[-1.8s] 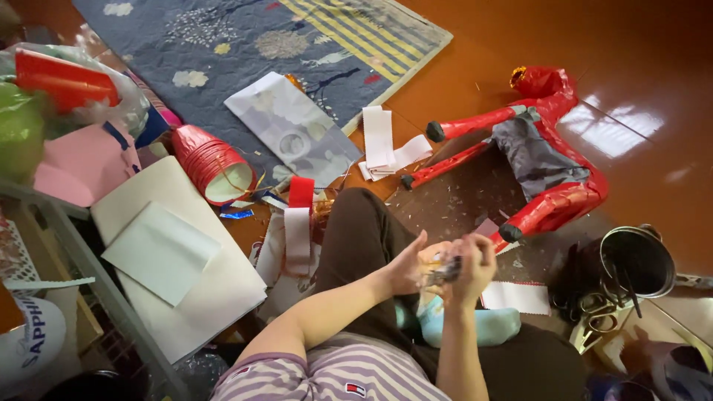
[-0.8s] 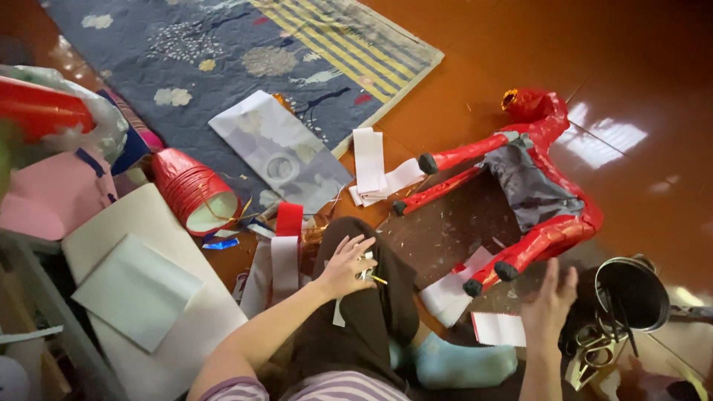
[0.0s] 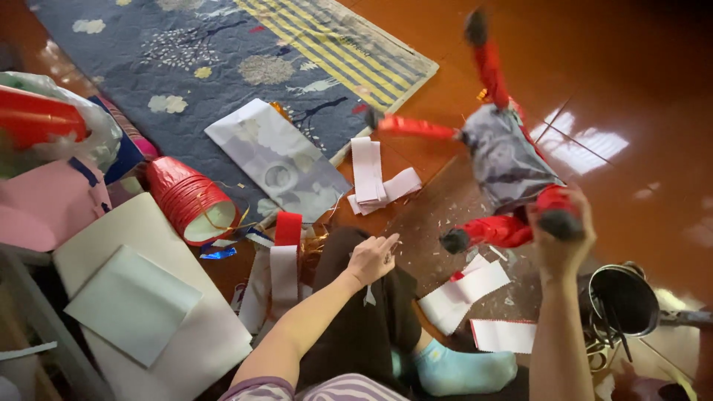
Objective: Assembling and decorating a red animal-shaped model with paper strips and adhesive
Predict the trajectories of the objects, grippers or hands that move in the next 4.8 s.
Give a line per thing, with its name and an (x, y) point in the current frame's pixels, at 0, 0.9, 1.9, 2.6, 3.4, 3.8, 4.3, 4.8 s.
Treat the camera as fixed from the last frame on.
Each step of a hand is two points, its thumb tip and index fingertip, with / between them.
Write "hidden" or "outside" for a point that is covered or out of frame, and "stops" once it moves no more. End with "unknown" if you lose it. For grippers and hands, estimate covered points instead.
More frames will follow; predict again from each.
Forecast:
red paper horse model: (507, 162) (406, 218) (414, 222) (404, 216) (404, 213) (405, 213) (406, 218) (417, 219)
crumpled gray paper scrap: (370, 292) (381, 259) (445, 295) hidden hidden hidden hidden hidden
left hand: (389, 255)/(396, 239) (384, 262)/(391, 249) (438, 298)/(452, 289) (445, 276)/(445, 270) (447, 278)/(441, 278) (443, 264)/(443, 263) (436, 270)/(437, 269) (424, 276)/(444, 257)
right hand: (534, 210)/(558, 197) (514, 323)/(520, 298) (509, 318)/(514, 295) (506, 315)/(511, 290) (507, 312)/(516, 288) (506, 314)/(512, 288) (500, 318)/(507, 293) (497, 316)/(507, 292)

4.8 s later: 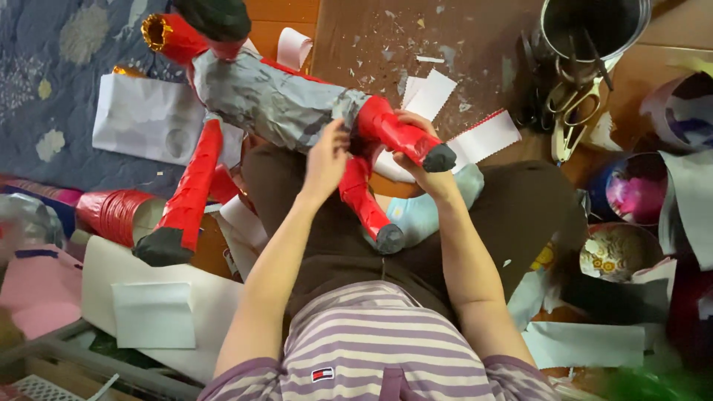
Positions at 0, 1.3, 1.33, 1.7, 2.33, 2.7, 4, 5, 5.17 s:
red paper horse model: (278, 102) outside outside outside stops
single red and white paper strip: hidden hidden hidden hidden hidden hidden hidden (438, 166) (393, 174)
left hand: (338, 151)/(342, 119) (286, 134)/(289, 130) (289, 131)/(290, 128) (307, 131)/(309, 129) (414, 141)/(408, 129) (411, 116)/(407, 112) (381, 174)/(369, 173) (391, 179)/(405, 173) (379, 165)/(392, 161)
right hand: (391, 157)/(401, 119) (307, 59)/(303, 23) (311, 69)/(307, 22) (463, 124)/(468, 126) (447, 143)/(453, 140) (448, 128)/(451, 130) (479, 145)/(475, 152) (392, 179)/(394, 171) (406, 172)/(403, 171)

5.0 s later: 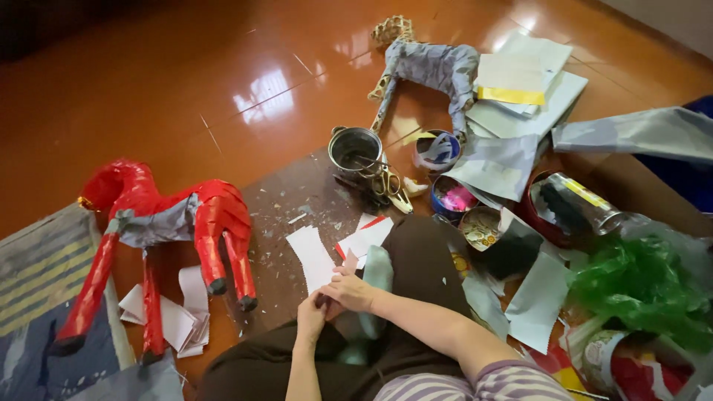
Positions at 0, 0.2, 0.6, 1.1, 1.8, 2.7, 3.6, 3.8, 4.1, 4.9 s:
single red and white paper strip: (346, 267) (324, 297) (327, 296) (323, 282) (291, 274) (288, 267) (290, 270) (293, 270) (299, 270) (299, 277)
thin dark glue brush: hidden hidden hidden hidden (363, 164) (359, 185) (281, 261) (300, 273) (321, 299) (283, 264)
left hand: (326, 303)/(331, 292) (310, 302)/(317, 292) (323, 298)/(322, 289) (301, 298)/(309, 287) (295, 283)/(290, 282) (292, 285)/(283, 279) (287, 276)/(295, 283) (295, 282)/(298, 286) (301, 284)/(302, 288) (302, 287)/(305, 290)
right hand: (325, 299)/(322, 292) (330, 286)/(327, 287) (330, 291)/(333, 292) (335, 266)/(329, 260) (370, 176)/(368, 173) (366, 201)/(366, 196) (316, 268)/(300, 263) (331, 284)/(319, 275) (353, 304)/(344, 297) (311, 278)/(299, 271)

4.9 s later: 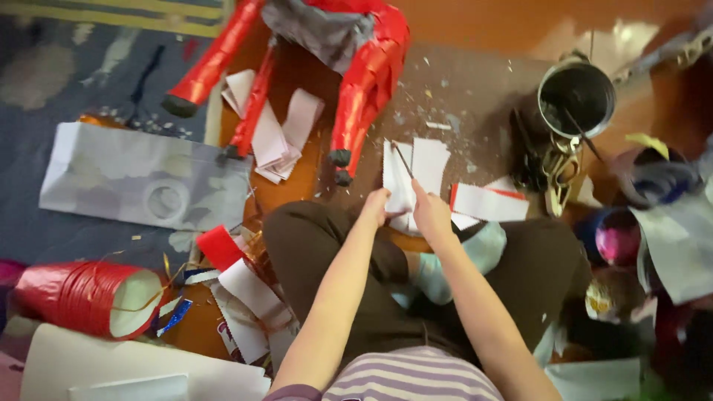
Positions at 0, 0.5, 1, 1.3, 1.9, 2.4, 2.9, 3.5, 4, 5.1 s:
red paper horse model: (321, 25) (321, 25) (321, 25) (321, 25) (321, 25) (321, 25) (321, 25) (331, 5) outside (433, 27)
single red and white paper strip: (397, 176) (400, 176) (403, 175) (404, 177) (404, 175) (410, 201) (439, 238) (447, 245) (432, 282) (447, 119)
thin dark glue brush: (404, 163) (418, 172) (412, 202) (424, 177) hidden hidden hidden hidden hidden hidden
left hand: (394, 189)/(391, 189) (396, 193)/(400, 192) (399, 193)/(405, 190) (400, 196)/(404, 193) (399, 195)/(405, 193) (405, 203)/(408, 198) (388, 158)/(385, 152) (356, 121)/(337, 84) (404, 145)/(362, 113) (408, 198)/(360, 143)
right hand: (420, 199)/(412, 181) (431, 208)/(427, 189) (437, 231)/(428, 215) (442, 206)/(435, 191) unknown

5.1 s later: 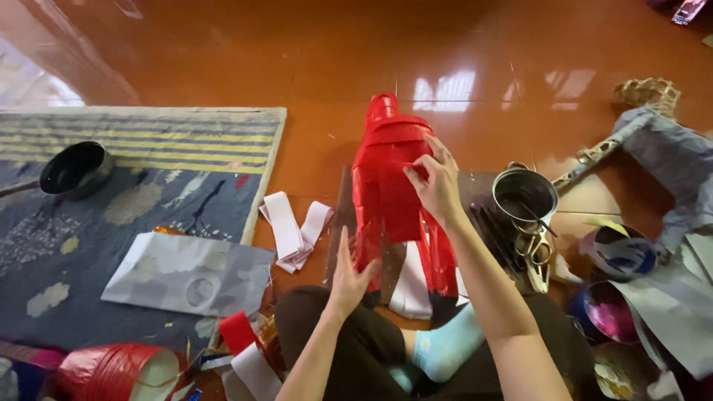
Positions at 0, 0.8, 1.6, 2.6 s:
red paper horse model: (392, 156) (397, 159) (403, 166) (402, 166)
left hand: (380, 257)/(346, 223) (395, 188)/(396, 162) (399, 204)/(352, 164) (398, 205)/(353, 163)
right hand: (407, 168)/(417, 167) (412, 181)/(410, 158) (408, 227)/(407, 229) (405, 228)/(405, 223)

